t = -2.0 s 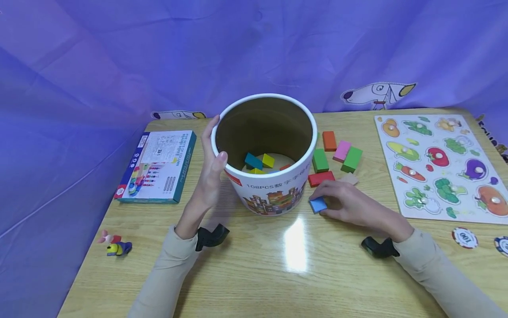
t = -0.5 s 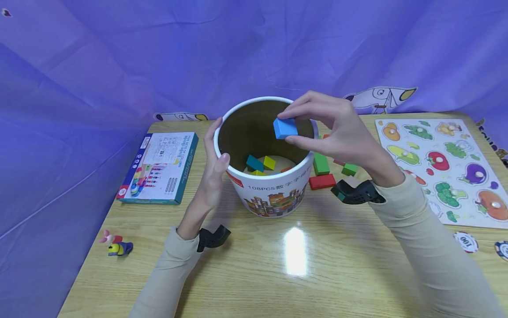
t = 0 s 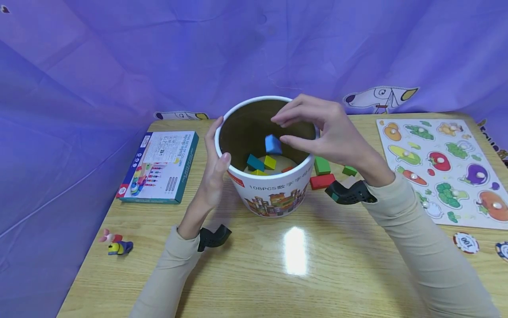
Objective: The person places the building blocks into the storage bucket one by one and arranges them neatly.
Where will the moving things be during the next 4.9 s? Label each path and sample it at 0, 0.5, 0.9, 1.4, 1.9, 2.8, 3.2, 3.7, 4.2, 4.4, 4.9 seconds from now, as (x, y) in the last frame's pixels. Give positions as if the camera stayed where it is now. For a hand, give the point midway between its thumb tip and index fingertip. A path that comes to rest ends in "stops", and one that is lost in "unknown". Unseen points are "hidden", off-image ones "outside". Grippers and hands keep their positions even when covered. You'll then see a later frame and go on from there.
blue block: (273, 145) (274, 171) stops
plain wooden block: (349, 185) (349, 185) (349, 185) (344, 188) (351, 195) (360, 161) (302, 126) (280, 123) (275, 128) hidden hidden
right hand: (277, 133) (319, 124) (346, 153) (341, 187) (342, 196) (354, 165) (301, 129) (274, 125) (269, 127) (276, 125) (327, 122)

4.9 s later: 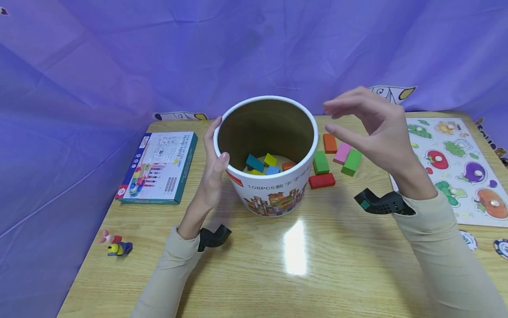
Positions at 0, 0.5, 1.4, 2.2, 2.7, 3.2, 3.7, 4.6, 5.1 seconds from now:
red block: (322, 181) (322, 181) (323, 188) (345, 164) (328, 109) (279, 115) (276, 122) hidden hidden
right hand: (325, 121) (323, 175) (318, 188) (342, 165) (327, 115) (277, 119) (276, 120) (340, 125) (347, 155)

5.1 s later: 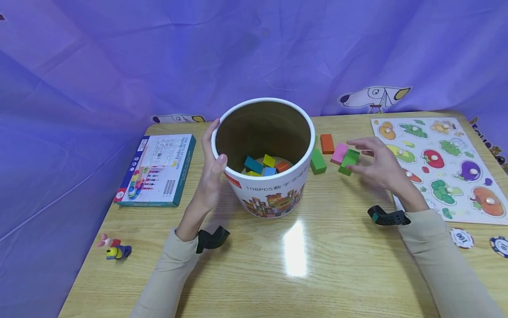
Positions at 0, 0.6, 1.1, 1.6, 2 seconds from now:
green block: (349, 162) (345, 172) (343, 177) (350, 128) (295, 100)
right hand: (345, 155) (338, 170) (337, 175) (350, 129) (298, 102)

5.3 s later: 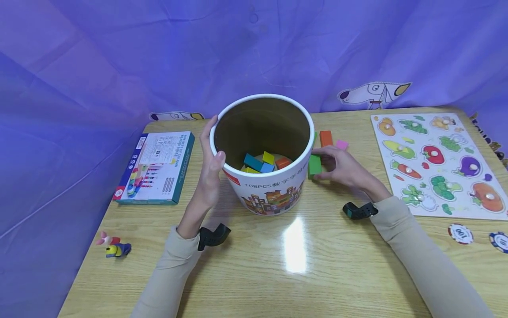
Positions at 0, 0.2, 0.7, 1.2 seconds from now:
green block: (315, 164) (315, 166) (331, 144) (327, 95)
right hand: (310, 165) (311, 166) (326, 144) (327, 99)

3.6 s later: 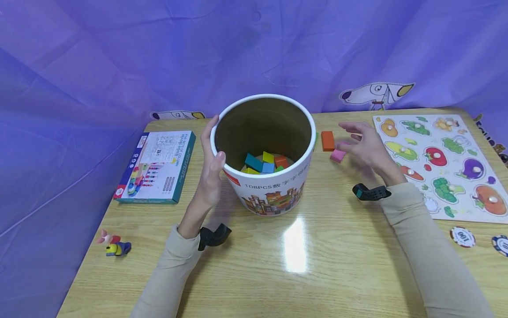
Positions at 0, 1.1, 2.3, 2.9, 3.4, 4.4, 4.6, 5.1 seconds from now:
pink block: (338, 155) (352, 138) (279, 112) (268, 159) stops
orange block: (328, 140) (328, 140) (328, 140) (328, 140) (328, 140) (332, 144) (338, 128) (314, 100)
right hand: (335, 135) (345, 138) (273, 116) (288, 111) (328, 111) (330, 142) (335, 128) (314, 104)

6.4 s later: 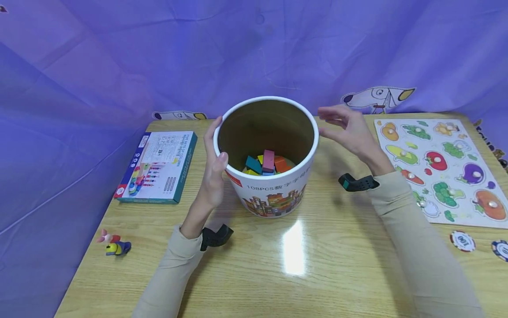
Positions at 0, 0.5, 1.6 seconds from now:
right hand: (315, 121) (311, 143) (318, 96)

